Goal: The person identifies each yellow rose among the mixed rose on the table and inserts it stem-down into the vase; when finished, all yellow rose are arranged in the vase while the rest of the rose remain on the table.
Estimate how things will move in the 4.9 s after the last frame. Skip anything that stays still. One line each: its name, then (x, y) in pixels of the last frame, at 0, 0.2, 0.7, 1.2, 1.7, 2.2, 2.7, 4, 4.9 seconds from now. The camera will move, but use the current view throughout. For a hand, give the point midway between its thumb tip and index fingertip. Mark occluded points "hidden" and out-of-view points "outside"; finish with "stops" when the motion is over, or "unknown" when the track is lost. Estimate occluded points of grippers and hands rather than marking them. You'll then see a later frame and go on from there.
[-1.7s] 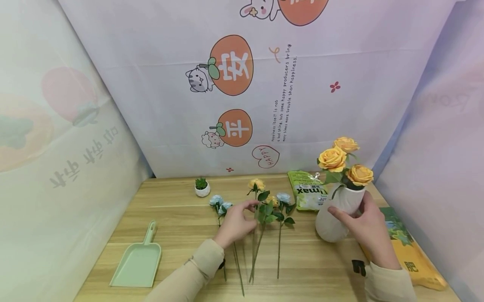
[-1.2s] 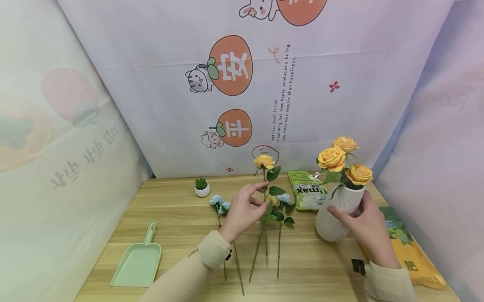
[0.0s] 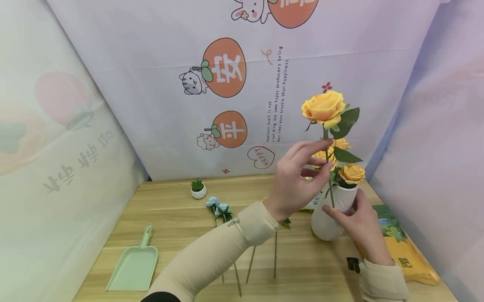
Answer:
yellow rose with leafy stem: (325, 117) (329, 112) (332, 111) (336, 119) (340, 146) (324, 136) (322, 141) (326, 152) (329, 155)
left hand: (337, 156) (343, 149) (347, 147) (348, 153) (345, 172) (338, 167) (337, 172) (338, 184) (312, 182)

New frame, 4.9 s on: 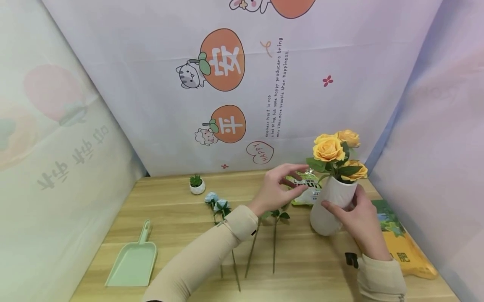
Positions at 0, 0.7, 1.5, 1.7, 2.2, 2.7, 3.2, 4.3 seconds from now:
left hand: (312, 178) (280, 189) (270, 210) (269, 215) (266, 225) (267, 228) (265, 226) (267, 218)

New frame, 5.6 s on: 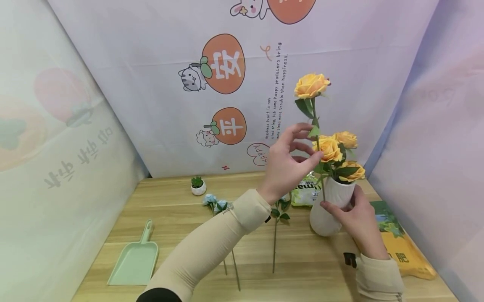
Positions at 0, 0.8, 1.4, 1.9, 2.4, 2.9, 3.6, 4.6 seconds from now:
yellow rose with leafy stem: (312, 92) (339, 90) (354, 109) (342, 143) (340, 156) (341, 161) stops
left hand: (323, 141) (348, 136) (351, 151) (344, 169) (342, 174) (344, 185) (337, 188) (268, 196)

